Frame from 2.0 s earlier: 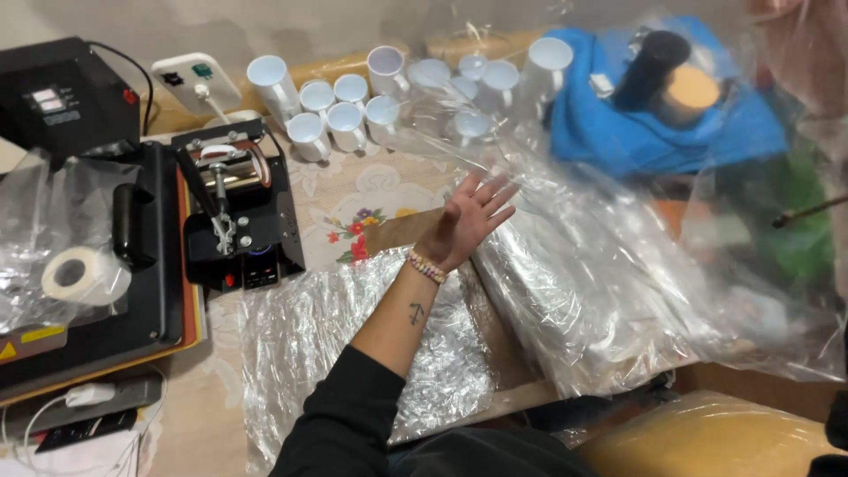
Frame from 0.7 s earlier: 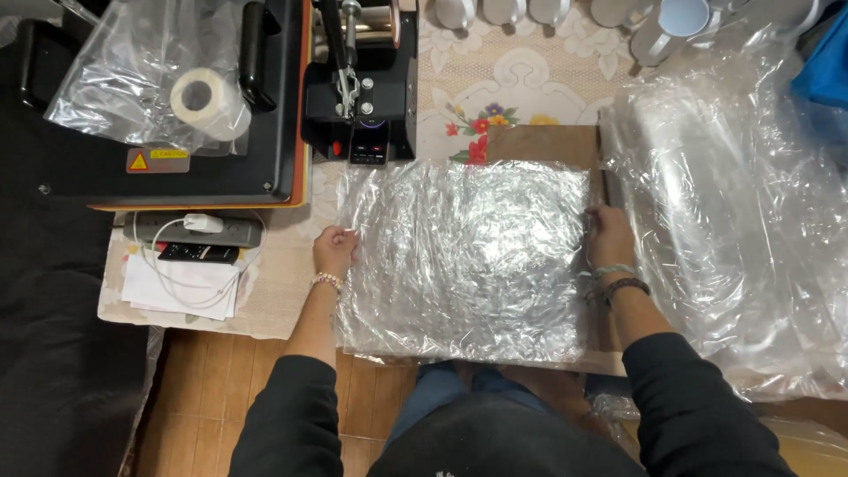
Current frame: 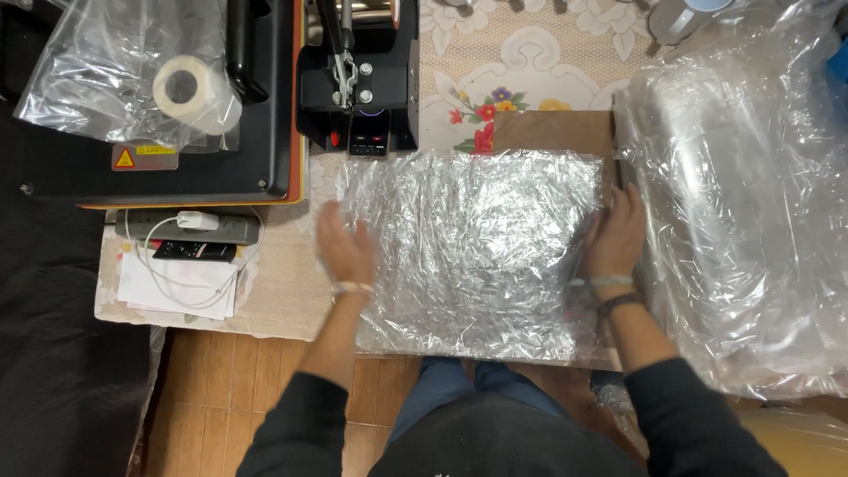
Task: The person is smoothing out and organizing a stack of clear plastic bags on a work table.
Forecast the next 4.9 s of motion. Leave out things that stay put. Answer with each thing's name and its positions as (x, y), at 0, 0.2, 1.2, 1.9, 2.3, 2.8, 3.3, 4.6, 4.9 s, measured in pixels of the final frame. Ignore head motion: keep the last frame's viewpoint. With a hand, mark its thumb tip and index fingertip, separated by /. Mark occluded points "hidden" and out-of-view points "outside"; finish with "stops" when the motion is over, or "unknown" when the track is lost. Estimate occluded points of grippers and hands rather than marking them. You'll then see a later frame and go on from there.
left hand: (367, 216)/(352, 205) (460, 274)/(449, 243) (482, 307)/(465, 267) (478, 253)/(474, 215) (441, 236)/(416, 202) (463, 217)/(462, 185) (489, 222)/(476, 184) (480, 311)/(475, 261) (455, 321)/(441, 262)
right hand: (592, 219)/(609, 193) (509, 278)/(509, 253) (533, 366)/(514, 343) (463, 260)/(469, 225) (542, 239)/(572, 205) (481, 208)/(491, 176) (553, 181)/(588, 149) (466, 287)/(478, 248) (504, 309)/(517, 266)

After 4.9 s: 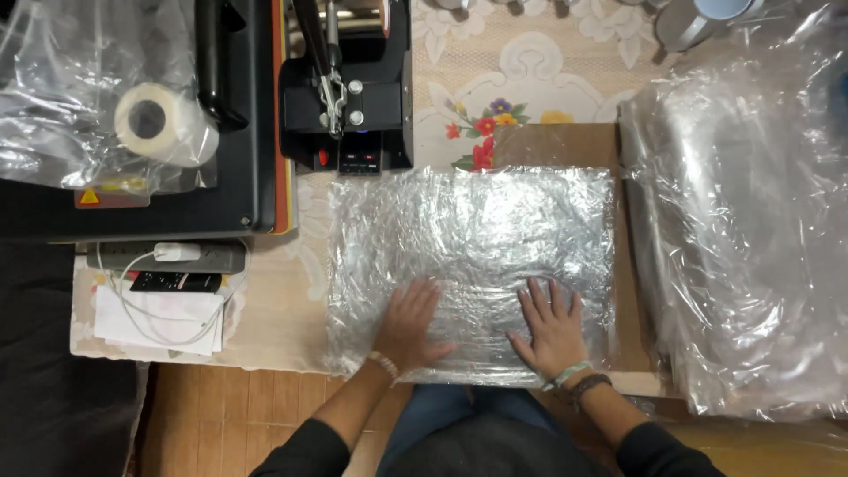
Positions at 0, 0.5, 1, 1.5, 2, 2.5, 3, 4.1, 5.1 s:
clear plastic bag: hidden hidden hidden hidden hidden (786, 247) (825, 235) (574, 250) (502, 292)
left hand: (456, 350)/(440, 289) (360, 297)/(385, 248) (438, 272)/(535, 233) (451, 252)/(529, 261) (474, 254)/(554, 268) (542, 274)/(570, 298) (566, 279)/(590, 299) (488, 282)/(487, 265) (295, 243)/(281, 232)
right hand: (506, 335)/(519, 290) (659, 290)/(594, 248) (654, 359)/(569, 270) (430, 400)/(424, 314) (537, 270)/(565, 225) (799, 226)/(834, 210) outside (684, 261)/(668, 197) (789, 233)/(756, 224)

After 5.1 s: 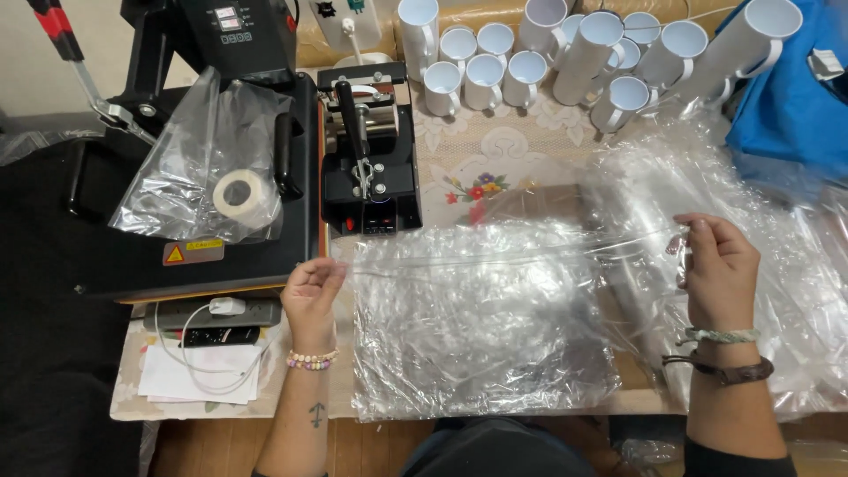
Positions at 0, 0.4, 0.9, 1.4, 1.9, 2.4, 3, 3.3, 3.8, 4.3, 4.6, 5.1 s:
clear plastic bag: (510, 291) (542, 289) (576, 284) (514, 305) (494, 319) (592, 352) (536, 265) (547, 241) (549, 228) (569, 251) (587, 264) (637, 231)
left hand: (345, 272)/(335, 265) (310, 264)/(330, 243) (443, 311)/(443, 301) (377, 332)/(377, 309) (373, 354)/(348, 291) (486, 426)/(612, 417) (349, 237)/(357, 238) (360, 193)/(357, 198) (558, 215)/(541, 156) (519, 259)/(517, 211) (542, 269)/(546, 226) (469, 265)/(476, 261)
right hand: (701, 222)/(679, 221) (742, 220)/(720, 224) (798, 233)/(773, 237) (645, 260)/(660, 250) (632, 291)/(630, 266) (683, 287)/(616, 174) (729, 148)/(696, 154) (757, 129)/(720, 149) (573, 189)/(572, 182) (631, 203)/(624, 191) (639, 213)/(631, 203) (823, 120)/(808, 129)

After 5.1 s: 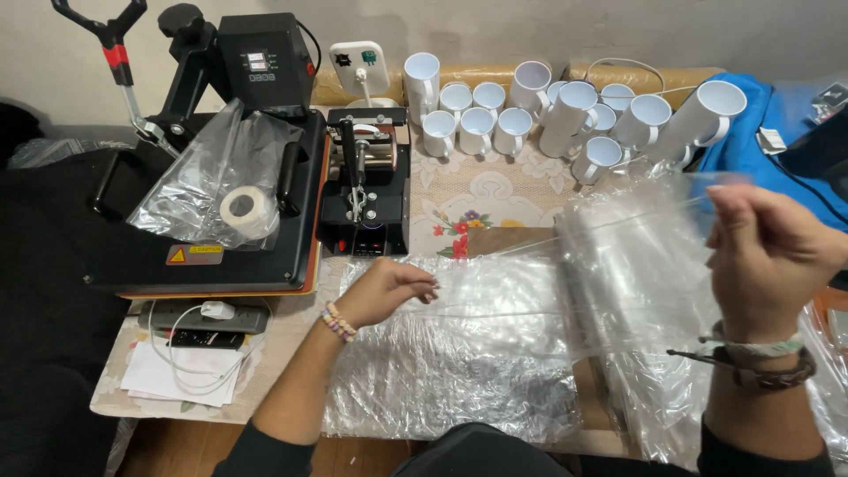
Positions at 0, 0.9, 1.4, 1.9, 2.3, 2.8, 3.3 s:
clear plastic bag: (576, 272) (534, 288) (562, 270) (527, 287) (509, 287) (495, 301) (486, 317)
left hand: (434, 290)/(441, 288) (485, 273)/(489, 249) (413, 229)/(415, 239) (472, 236)/(463, 207) (464, 285)/(471, 244) (453, 263)/(458, 260) (445, 276)/(442, 268)
right hand: (720, 190)/(712, 197) (591, 244)/(587, 236) (702, 182)/(696, 188) (585, 243)/(680, 187) (543, 238)/(545, 236) (565, 260)/(563, 263) (601, 226)/(587, 226)

